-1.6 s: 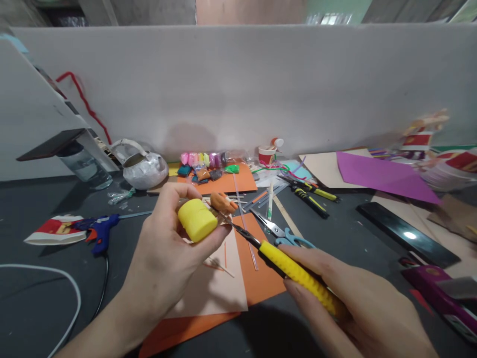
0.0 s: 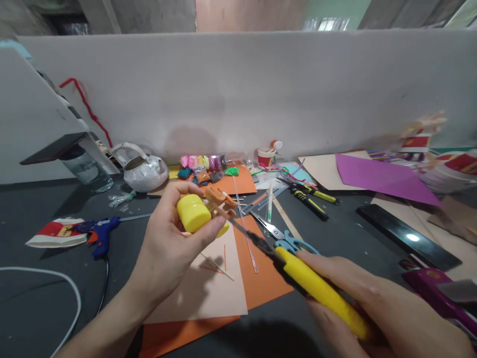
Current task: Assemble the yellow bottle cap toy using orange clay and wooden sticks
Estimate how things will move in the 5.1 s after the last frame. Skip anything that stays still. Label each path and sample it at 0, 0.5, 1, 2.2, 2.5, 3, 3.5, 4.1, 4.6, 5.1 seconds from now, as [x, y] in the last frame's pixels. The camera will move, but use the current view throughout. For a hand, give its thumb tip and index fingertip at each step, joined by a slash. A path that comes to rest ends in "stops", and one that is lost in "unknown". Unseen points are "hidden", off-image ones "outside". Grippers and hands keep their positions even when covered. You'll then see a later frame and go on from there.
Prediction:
yellow bottle cap toy with orange clay: [205, 209] [209, 215] [206, 212] [223, 217] [217, 213] [213, 208] [207, 221] [210, 229] [210, 234] [214, 225]
yellow utility knife: [309, 283] [324, 245] [308, 221] [247, 253] stops
left hand: [224, 216]/[203, 196] [224, 228]/[207, 200] [210, 229]/[198, 203] [200, 218]/[208, 204] [193, 218]/[202, 217] [234, 218]/[229, 194] [239, 230]/[227, 205] [235, 233]/[231, 210] [234, 236]/[227, 212] [239, 233]/[239, 215]
right hand: [306, 289]/[287, 259] [320, 255]/[311, 228] [303, 226]/[301, 210] [265, 275]/[253, 212] [229, 245]/[238, 201] [227, 226]/[232, 198] [261, 213]/[261, 230] [259, 215]/[257, 233] [254, 221]/[256, 234] [250, 235]/[252, 208]

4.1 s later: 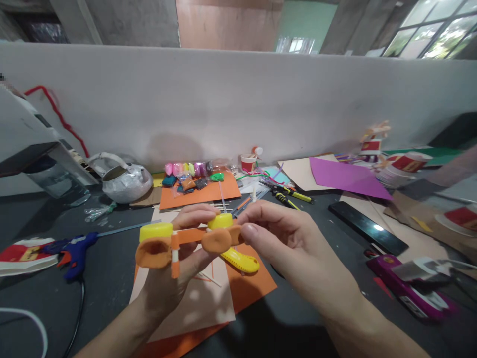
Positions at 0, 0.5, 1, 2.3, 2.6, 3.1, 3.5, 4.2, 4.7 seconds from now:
yellow bottle cap toy with orange clay: [190, 239] [191, 243] [194, 234] [215, 207] [219, 202] [213, 195] [213, 197] [243, 191] [276, 170]
left hand: [215, 240]/[210, 218] [216, 243]/[207, 220] [219, 239]/[220, 221] [207, 228]/[203, 205] [199, 218]/[193, 199] [198, 207]/[194, 195] [201, 206]/[194, 195] [234, 195]/[229, 188] [273, 173]/[267, 168]
right hand: [234, 221]/[233, 238] [231, 227]/[234, 239] [227, 241]/[227, 216] [236, 221]/[233, 200] [243, 215]/[237, 193] [242, 198]/[236, 182] [230, 205]/[226, 198] [243, 250]/[242, 243] [239, 266]/[239, 261]

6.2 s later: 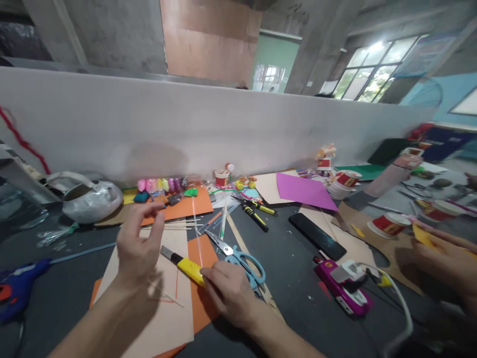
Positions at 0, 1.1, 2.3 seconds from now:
left hand: [162, 213]/[165, 208] [145, 253]/[145, 250] [146, 252]/[146, 249]
right hand: [198, 289]/[199, 276] [192, 299]/[193, 284] [190, 306]/[191, 290]

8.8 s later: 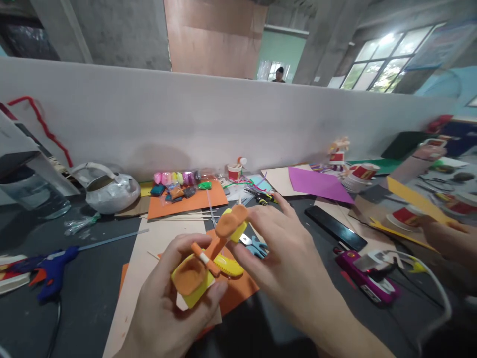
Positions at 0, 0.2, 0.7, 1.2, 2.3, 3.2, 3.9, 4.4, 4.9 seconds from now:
yellow bottle cap toy with orange clay: [211, 255] [201, 247] [208, 247] [204, 253] [202, 258] [208, 242] [194, 257] [213, 284] [214, 290]
left hand: [217, 275]/[206, 244] [211, 267]/[201, 242] [165, 258]/[178, 229] [176, 252]/[175, 260] [172, 256]/[173, 272] unknown
right hand: [231, 237]/[230, 233] [219, 244]/[216, 223] [222, 254]/[217, 216] [214, 265]/[208, 227] [210, 267]/[206, 231] [221, 245]/[217, 207] [239, 209]/[233, 204] [217, 282]/[218, 279] [221, 287]/[226, 296]

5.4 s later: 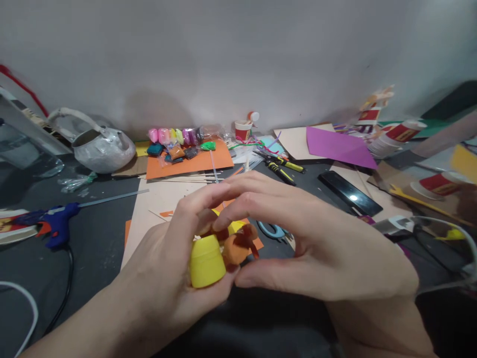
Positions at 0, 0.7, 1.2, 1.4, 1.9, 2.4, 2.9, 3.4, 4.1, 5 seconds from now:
yellow bottle cap toy with orange clay: [219, 253] [219, 251] [213, 244] [209, 242] [203, 228] [204, 226] [179, 207] [163, 207] hidden [156, 204]
yellow utility knife: [207, 235] [207, 235] [207, 235] [207, 235] [207, 235] [207, 235] [207, 235] [215, 217] [272, 203] [257, 238]
left hand: [235, 263]/[236, 186] [220, 257]/[231, 186] [215, 249]/[215, 178] [217, 249]/[209, 176] [208, 233]/[198, 175] [194, 225]/[195, 178] [187, 205]/[180, 186] [174, 212]/[161, 188] unknown
right hand: [228, 280]/[219, 244] [228, 255]/[227, 254] [223, 241]/[209, 227] [220, 239]/[207, 224] [222, 219]/[211, 199] [220, 216]/[218, 212] [263, 171]/[260, 168] [217, 227]/[219, 216] [280, 221]/[269, 204] [266, 245]/[252, 252]

